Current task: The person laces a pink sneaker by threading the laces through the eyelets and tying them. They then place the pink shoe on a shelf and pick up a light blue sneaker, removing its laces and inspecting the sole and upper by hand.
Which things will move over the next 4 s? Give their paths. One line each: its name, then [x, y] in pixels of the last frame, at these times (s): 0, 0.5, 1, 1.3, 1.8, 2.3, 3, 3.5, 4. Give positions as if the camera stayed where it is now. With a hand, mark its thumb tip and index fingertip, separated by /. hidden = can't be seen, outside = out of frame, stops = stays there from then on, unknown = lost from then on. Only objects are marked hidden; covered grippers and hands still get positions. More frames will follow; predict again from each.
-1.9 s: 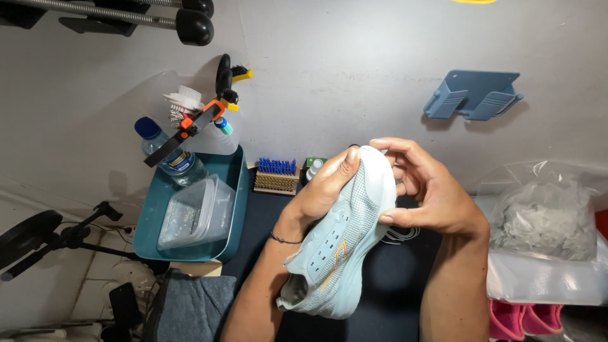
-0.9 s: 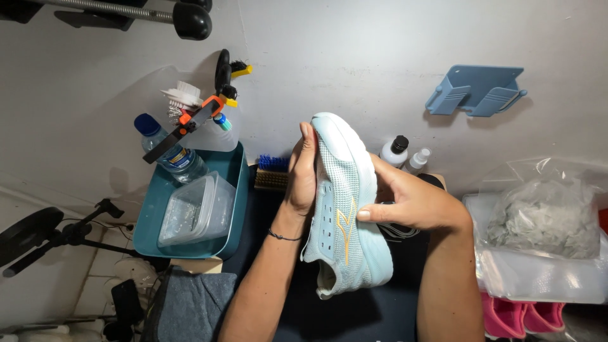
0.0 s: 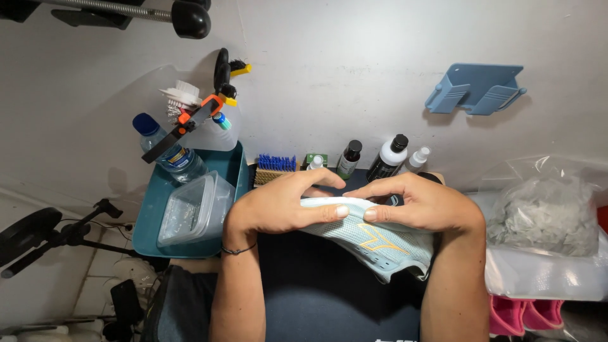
light blue sneaker: [369, 234] [361, 217] [355, 206] [364, 213] [364, 207] [368, 214] [361, 217] stops
left hand: [346, 215]/[346, 189] [324, 194]/[341, 188] [321, 219]/[339, 178] [344, 245]/[350, 162] [349, 238]/[348, 186] [361, 227]/[351, 186] [354, 211]/[345, 158] stops
right hand: [364, 216]/[347, 202] [396, 204]/[384, 190] [393, 185]/[392, 162] [385, 179]/[391, 136] [371, 169]/[387, 129] [372, 158]/[379, 128] [374, 164]/[367, 140] [374, 168]/[362, 149] [361, 191]/[356, 147]

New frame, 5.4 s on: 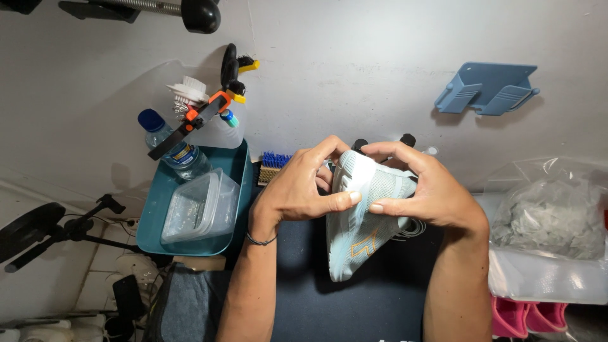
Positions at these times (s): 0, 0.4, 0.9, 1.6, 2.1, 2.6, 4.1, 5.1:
light blue sneaker: [364, 211] [367, 207] [372, 209] [374, 210] [380, 210] [385, 210] [391, 244] [366, 269]
left hand: [356, 206]/[354, 165] [359, 213]/[357, 163] [367, 218]/[362, 173] [369, 209]/[365, 174] [366, 176]/[367, 177] [366, 207]/[374, 172] [371, 299]/[406, 219] [347, 320]/[341, 223]
right hand: [370, 207]/[365, 150] [374, 218]/[367, 171] [377, 225]/[375, 177] [378, 227]/[377, 177] [380, 230]/[379, 180] [387, 237]/[388, 183] [420, 230]/[407, 239] [390, 282]/[391, 285]

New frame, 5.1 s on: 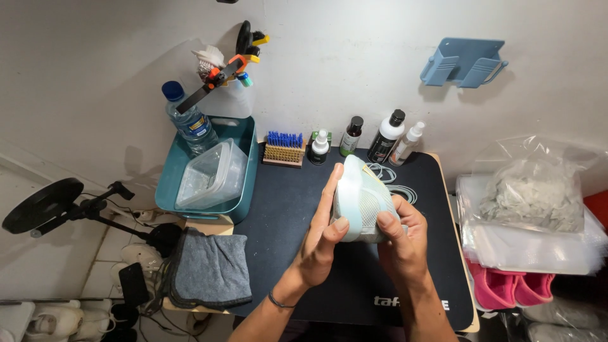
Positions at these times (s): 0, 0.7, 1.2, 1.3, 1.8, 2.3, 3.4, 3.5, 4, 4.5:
light blue sneaker: [361, 201] [356, 204] [353, 206] [352, 208] [351, 207] [353, 207] [349, 209] stops
left hand: [345, 221]/[340, 166] [344, 237]/[336, 183] [348, 243]/[336, 191] [345, 245]/[335, 195] [344, 243]/[332, 208] [343, 226]/[332, 209] [339, 211]/[323, 193] [341, 211]/[324, 191] [335, 205]/[324, 193] [337, 201]/[327, 190]
right hand: [382, 215]/[383, 223] [366, 243]/[357, 230] [357, 237]/[349, 232] [355, 240]/[347, 234] [349, 249]/[347, 243] [352, 251]/[352, 249] [339, 241]/[353, 205] [339, 241]/[354, 206] [340, 210]/[361, 189] [346, 188]/[358, 195]

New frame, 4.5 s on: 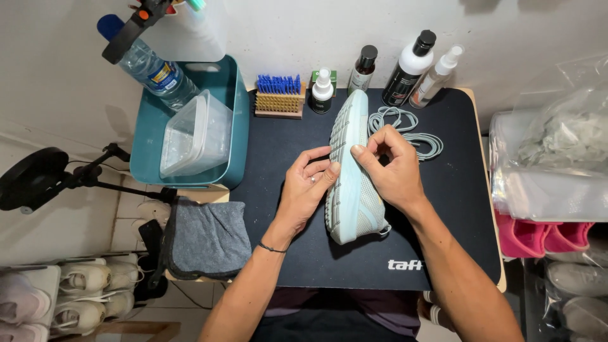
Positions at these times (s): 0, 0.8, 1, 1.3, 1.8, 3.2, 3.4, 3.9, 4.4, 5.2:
light blue sneaker: [354, 171] [354, 167] [354, 168] [353, 168] [352, 168] [353, 167] [354, 167] [354, 158] [343, 159] [361, 162]
left hand: [341, 164]/[330, 148] [345, 169]/[329, 149] [344, 167]/[328, 149] [340, 165]/[327, 149] [339, 164]/[331, 148] [338, 161]/[330, 150] [343, 160]/[328, 148] [363, 145]/[345, 143] [345, 128]/[328, 128] [339, 140]/[331, 142]
right hand: [353, 147]/[368, 154] [361, 157]/[375, 150] [369, 150]/[376, 145] [357, 163]/[369, 141] [353, 171]/[368, 139] [349, 181]/[366, 135] [348, 179]/[365, 134] [364, 161]/[387, 124] [365, 153]/[366, 129] [381, 153]/[380, 136]

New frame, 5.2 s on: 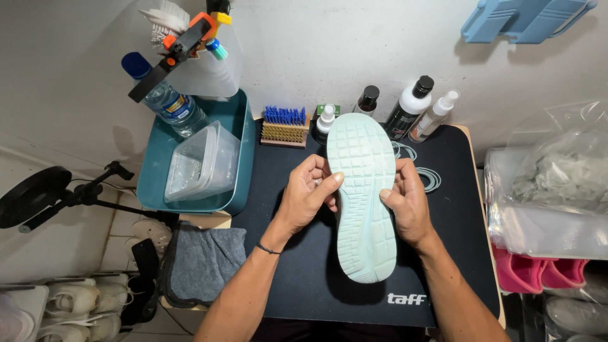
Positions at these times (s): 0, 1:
left hand: [343, 175]/[336, 175] [363, 210]/[350, 167]
right hand: [383, 189]/[382, 171] [367, 186]/[380, 184]

